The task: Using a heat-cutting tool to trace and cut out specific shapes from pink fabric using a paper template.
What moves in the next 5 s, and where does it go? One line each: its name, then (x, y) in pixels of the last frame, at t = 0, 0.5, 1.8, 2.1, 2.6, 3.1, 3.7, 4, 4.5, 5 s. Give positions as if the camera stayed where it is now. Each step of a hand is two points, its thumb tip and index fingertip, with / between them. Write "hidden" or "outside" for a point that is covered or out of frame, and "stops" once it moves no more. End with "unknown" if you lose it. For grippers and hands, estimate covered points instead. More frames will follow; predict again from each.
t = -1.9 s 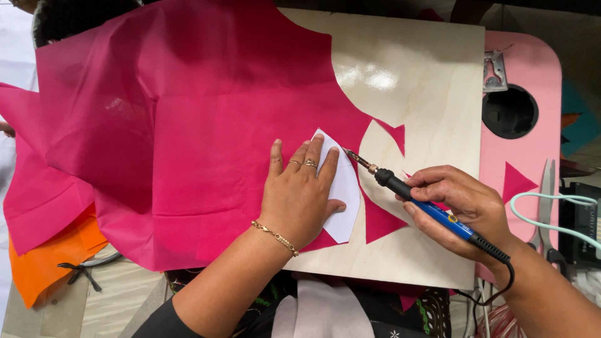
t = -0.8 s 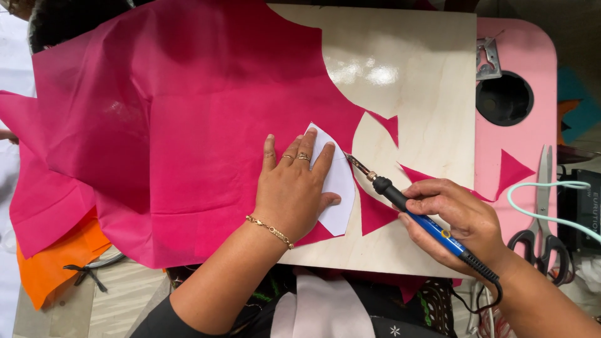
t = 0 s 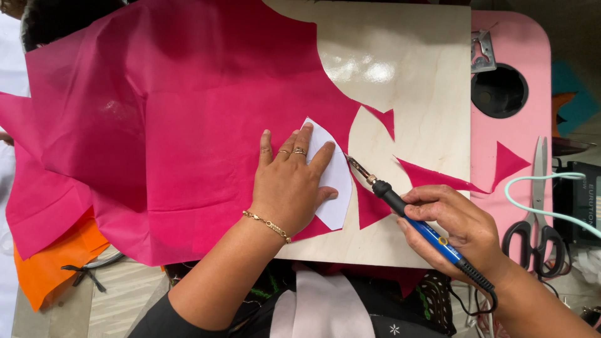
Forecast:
blue and black soldering iron: (408, 214) (408, 220) (410, 245) (415, 256) (402, 121) (362, 98) (364, 84) (342, 87) (342, 79) (366, 107)
left hand: (334, 194)/(328, 145) (334, 195)/(329, 146) (333, 194)/(328, 147) (333, 195)/(328, 148) (333, 194)/(329, 145) (334, 192)/(328, 147) (333, 191)/(327, 148) (331, 185)/(327, 148) stops
right hand: (401, 221)/(407, 212) (401, 229)/(408, 220) (403, 252)/(412, 244) (409, 263)/(416, 254) (362, 151)/(385, 122) (332, 124)/(351, 96) (333, 108)/(353, 82) (313, 113)/(332, 87) (309, 106)/(333, 77) (351, 105)/(353, 103)

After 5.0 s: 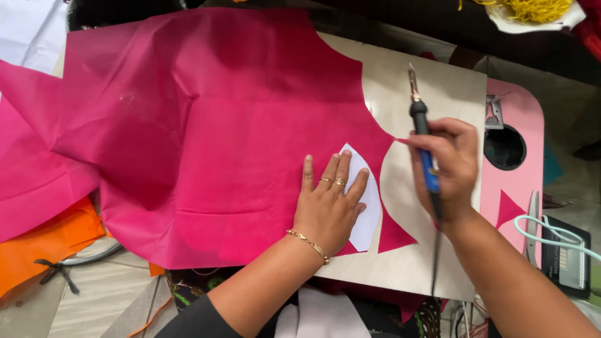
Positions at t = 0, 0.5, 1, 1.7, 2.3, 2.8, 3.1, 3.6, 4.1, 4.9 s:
blue and black soldering iron: (424, 143) (470, 150) (451, 108) (369, 119) (349, 107) (347, 108) (345, 108) (344, 107) (343, 104) (347, 100)
left hand: (362, 204)/(365, 171) (382, 212)/(364, 171) (391, 216)/(364, 179) (412, 242)/(364, 184) (409, 242)/(362, 182) (410, 245)/(363, 179) (411, 244)/(362, 180) (412, 245)/(361, 178) (418, 245)/(358, 178) (419, 244)/(358, 179)
right hand: (408, 138)/(412, 138) (445, 155)/(461, 143) (427, 113)/(432, 115) (358, 130)/(363, 134) (340, 124)/(341, 125) (338, 125)/(339, 127) (336, 127)/(338, 128) (336, 127)/(341, 127) (334, 125)/(342, 123) (337, 118)/(346, 118)

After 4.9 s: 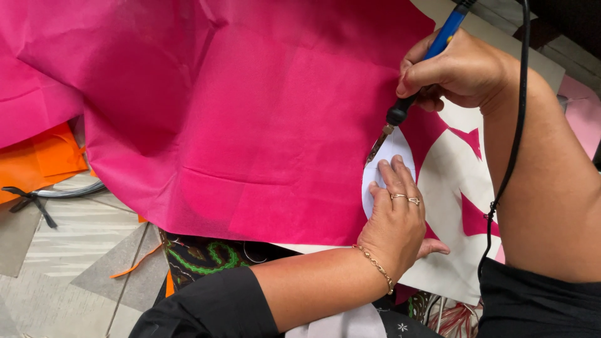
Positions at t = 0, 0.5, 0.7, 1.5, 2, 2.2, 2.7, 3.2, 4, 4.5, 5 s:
blue and black soldering iron: (423, 71) (427, 66) (431, 64) (435, 61) (437, 59) (438, 58) (443, 54) (448, 51) (456, 48) (463, 46) (466, 46)
left hand: (450, 248)/(404, 168) (453, 247)/(404, 171) (455, 243)/(401, 175) (457, 238)/(401, 180) (457, 239)/(401, 182) (457, 239)/(400, 181) (457, 237)/(402, 180) (457, 237)/(401, 181) (456, 235)/(402, 180) (454, 234)/(406, 154) (455, 229)/(405, 151)
right hand: (402, 92)/(414, 94) (408, 86)/(419, 90) (411, 84)/(420, 87) (415, 80)/(426, 82) (417, 78)/(427, 80) (417, 77)/(428, 80) (423, 72)/(434, 74) (426, 69)/(444, 71) (434, 64)/(442, 65) (438, 62)/(448, 64) (442, 60)/(450, 64)

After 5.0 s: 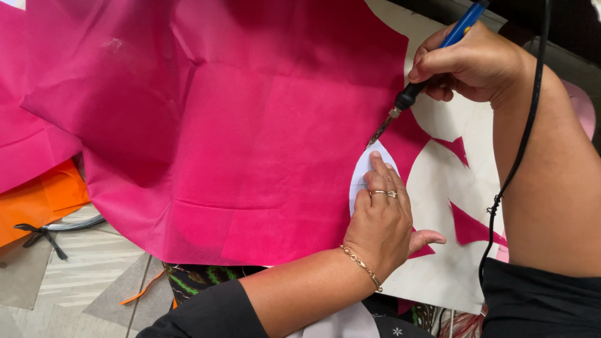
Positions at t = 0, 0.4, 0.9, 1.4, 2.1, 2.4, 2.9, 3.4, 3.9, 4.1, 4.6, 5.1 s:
blue and black soldering iron: (435, 61) (438, 58) (443, 56) (446, 55) (451, 52) (452, 51) (454, 50) (458, 49) (599, 193) (576, 329) (392, 325) (374, 321)
left hand: (445, 239)/(388, 165) (446, 237)/(387, 164) (446, 236)/(388, 161) (444, 234)/(388, 160) (444, 232)/(388, 158) (443, 232)/(388, 159) (444, 232)/(388, 158) (442, 229)/(388, 158) (378, 179)/(379, 179) (364, 171)/(373, 168) (380, 156)/(381, 163) (380, 156)/(383, 163)
right hand: (414, 75)/(423, 78) (416, 75)/(426, 76) (420, 74)/(431, 74) (422, 71)/(429, 72) (428, 68)/(434, 69) (429, 66)/(436, 68) (429, 66)/(437, 66) (436, 64)/(446, 66) (563, 170)/(578, 170) (534, 290)/(555, 293) (381, 300)/(389, 304) (364, 292)/(371, 299)

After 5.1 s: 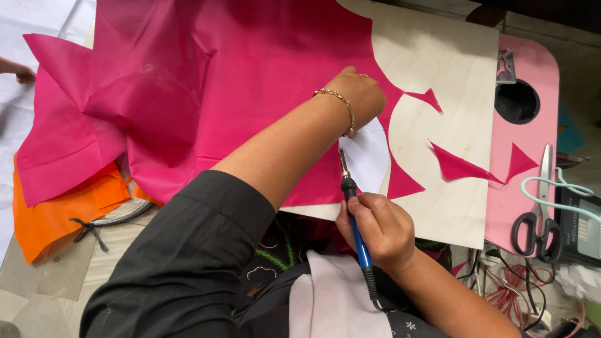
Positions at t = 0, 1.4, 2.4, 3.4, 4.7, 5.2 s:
blue and black soldering iron: (357, 223) (347, 218) (352, 224) (360, 230) (367, 238) (372, 242)
left hand: (357, 111)/(362, 118) (360, 112)/(363, 119) (356, 115)/(361, 122) (340, 137)/(356, 124) (335, 142)/(350, 127) (337, 145)/(350, 128)
right hand: (346, 200)/(352, 204) (339, 195)/(345, 199) (343, 202)/(349, 206) (347, 210)/(358, 211) (355, 216)/(366, 220) (359, 221)/(370, 223)

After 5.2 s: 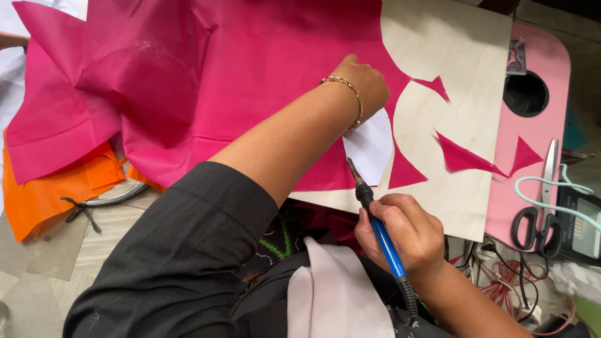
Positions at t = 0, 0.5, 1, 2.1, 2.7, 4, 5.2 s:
blue and black soldering iron: (377, 228) (384, 229) (388, 231) (399, 232) (404, 236) (411, 239) (411, 237)
left hand: (342, 131)/(356, 113) (337, 135)/(355, 117) (341, 132)/(360, 115) (344, 150)/(367, 116) (345, 150)/(362, 120) (356, 162)/(369, 118) (358, 165)/(370, 117)
right hand: (364, 207)/(377, 209) (368, 209)/(380, 210) (374, 211)/(385, 212) (382, 215)/(393, 214) (386, 217)/(398, 217) (392, 220)/(404, 222) (391, 220)/(406, 221)

